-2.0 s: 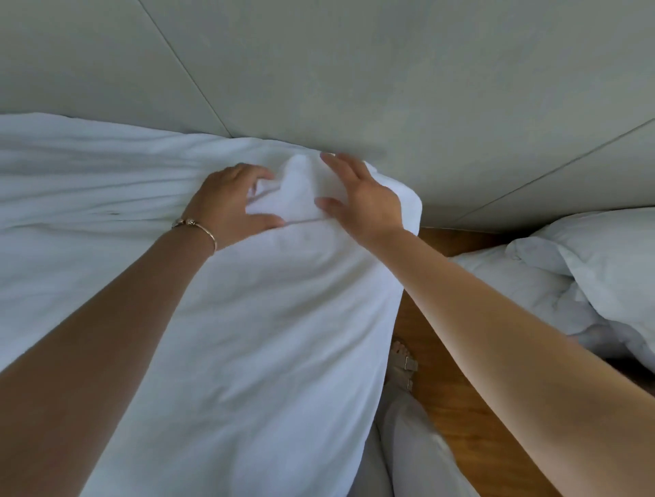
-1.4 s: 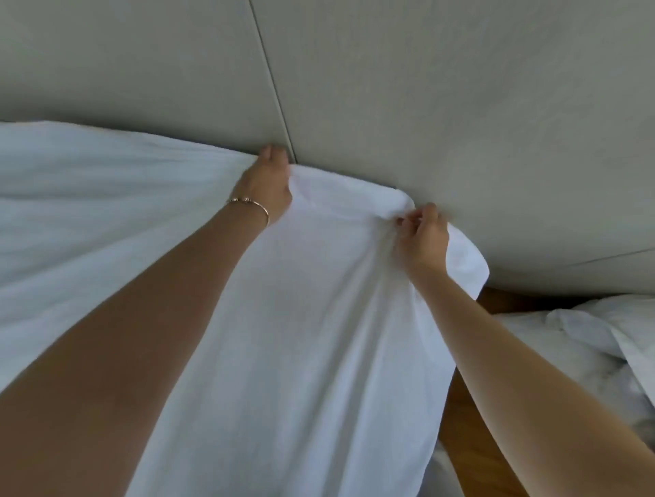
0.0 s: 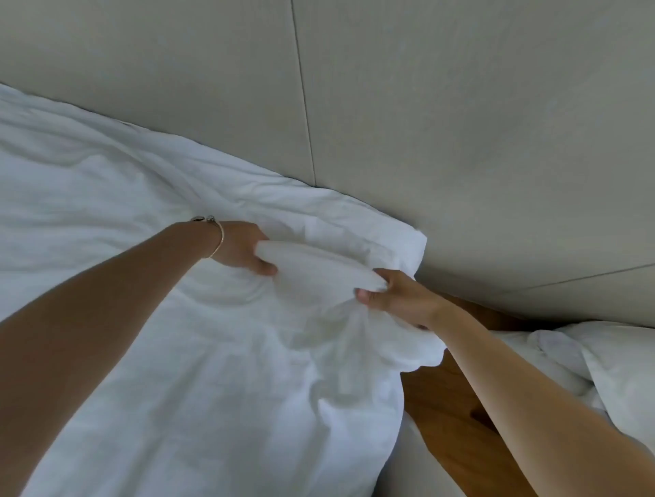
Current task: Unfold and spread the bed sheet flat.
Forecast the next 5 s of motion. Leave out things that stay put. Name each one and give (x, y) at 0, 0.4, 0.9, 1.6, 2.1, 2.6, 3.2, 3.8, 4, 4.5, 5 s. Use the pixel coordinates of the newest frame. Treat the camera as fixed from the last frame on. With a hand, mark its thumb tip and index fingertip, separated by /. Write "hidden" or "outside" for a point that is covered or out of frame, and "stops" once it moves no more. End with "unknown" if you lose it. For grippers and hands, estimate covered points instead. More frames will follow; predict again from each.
white bed sheet: (215, 307) (268, 266) (223, 257) (68, 236) (95, 223) (132, 208) (40, 206) outside outside outside (8, 186)
left hand: (276, 275)/(261, 267) (328, 177)/(294, 173) (321, 226)/(301, 199) (174, 201)/(156, 178) (99, 175)/(81, 144) (126, 130)/(77, 122) (35, 170)/outside outside outside outside outside
right hand: (347, 292)/(350, 284) (391, 192)/(403, 206) (349, 254)/(349, 228) (188, 208)/(186, 181) (124, 165)/(141, 144) (177, 152)/(154, 136) (91, 142)/(98, 126) outside outside outside (63, 145)/(51, 132)

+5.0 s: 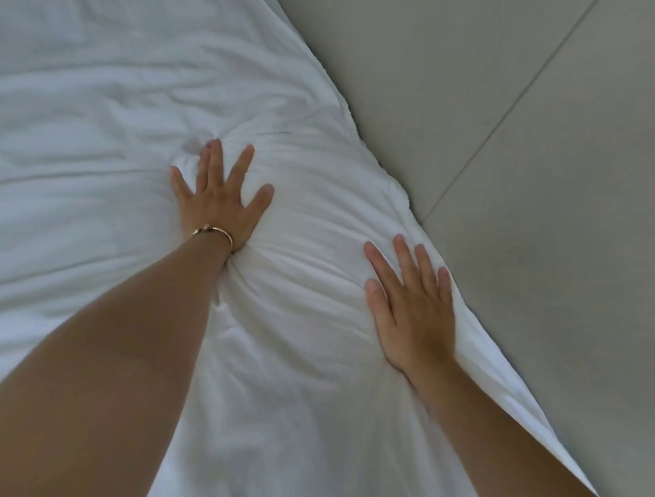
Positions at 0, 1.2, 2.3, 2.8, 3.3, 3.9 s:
white bed sheet: (256, 256) outside hidden hidden hidden hidden
right hand: (378, 282)/(374, 243) outside unknown

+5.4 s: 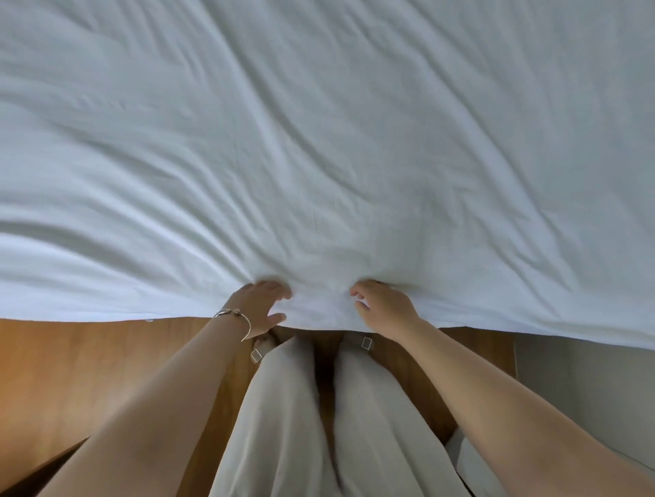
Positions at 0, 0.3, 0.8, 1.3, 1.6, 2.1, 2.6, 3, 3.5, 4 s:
white bed sheet: (327, 164) (239, 164) (125, 177) (113, 168) (68, 159) outside outside outside outside outside
left hand: (286, 311)/(292, 292) (171, 327)/(185, 295) (102, 303)/(94, 294) (86, 335)/(82, 333) (20, 323)/(48, 295) outside outside outside outside outside
right hand: (359, 297)/(352, 291) (245, 305)/(238, 292) (168, 294)/(170, 282) (156, 337)/(148, 344) (60, 296)/(78, 283) outside outside outside outside outside

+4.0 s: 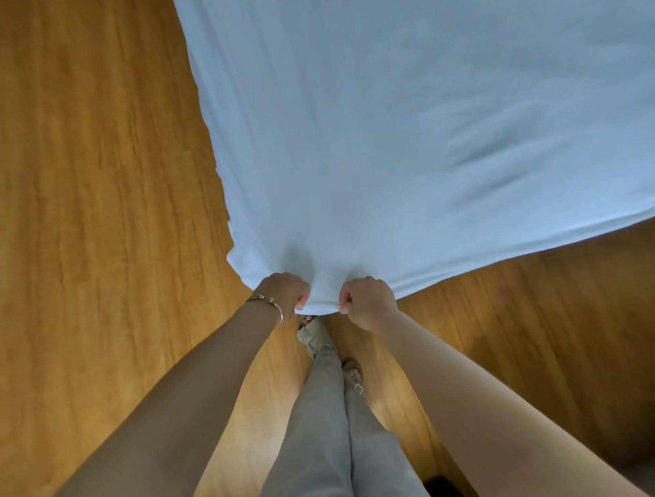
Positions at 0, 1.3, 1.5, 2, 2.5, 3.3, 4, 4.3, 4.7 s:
white bed sheet: (414, 138) (324, 40) (322, 47) (302, 93) (273, 149) (251, 115) outside outside outside
left hand: (283, 299)/(300, 302) (210, 144)/(233, 146) (193, 155)/(218, 157) (198, 163)/(219, 176) (226, 187)/(240, 199) (187, 187)/(203, 199) (181, 34)/(199, 27) (181, 25)/(181, 9) outside
right hand: (346, 303)/(343, 303) (235, 151)/(242, 153) (223, 158)/(221, 172) (209, 214)/(226, 214) (243, 233)/(242, 222) (201, 211)/(209, 221) (210, 53)/(220, 52) (190, 57)/(201, 48) (166, 1)/outside

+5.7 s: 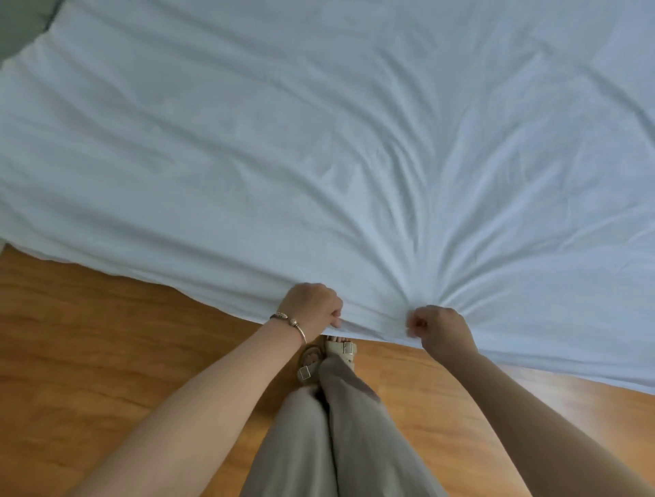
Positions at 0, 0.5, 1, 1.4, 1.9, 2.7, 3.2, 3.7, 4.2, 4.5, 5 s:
white bed sheet: (353, 169) (297, 150) (233, 145) (199, 160) (168, 126) (97, 97) (129, 97) (101, 75) (93, 85) (109, 100) (84, 96)
left hand: (341, 311)/(336, 312) (179, 294)/(179, 280) (103, 268)/(93, 258) (86, 270)/(72, 266) (37, 249)/(36, 228) (22, 159)/(28, 129) (29, 164)/(3, 112) outside outside outside outside/(8, 139)
right hand: (422, 334)/(414, 335) (258, 299)/(262, 283) (190, 275)/(182, 268) (117, 259)/(127, 264) (85, 254)/(99, 253) (11, 181)/(32, 156) (90, 165)/(91, 135) (54, 188)/(41, 162) (24, 219)/(35, 206) outside outside/(5, 195)

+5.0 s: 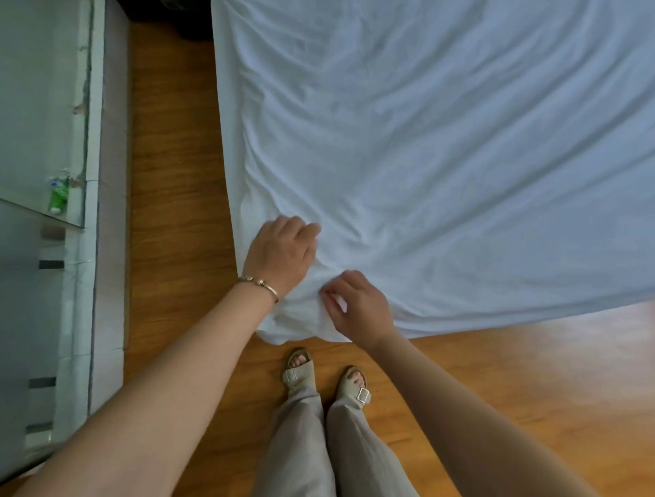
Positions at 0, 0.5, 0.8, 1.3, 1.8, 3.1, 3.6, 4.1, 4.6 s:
white bed sheet: (440, 159) (425, 170) (431, 172) (445, 157) (432, 169) (374, 148) (383, 163) (371, 128) (368, 58)
left hand: (319, 240)/(315, 229) (292, 296)/(293, 265) (300, 253)/(261, 257) (292, 299)/(285, 289) (320, 267)/(293, 226) (249, 248)/(237, 243) (303, 251)/(304, 219) (304, 210)/(311, 151) (285, 103)/(312, 97)
right hand: (322, 291)/(324, 285) (336, 321)/(331, 304) (355, 291)/(335, 269) (323, 346)/(311, 292) (315, 339)/(306, 324) (299, 314)/(286, 288) (291, 323)/(310, 285) (303, 198)/(321, 174) (306, 110)/(319, 105)

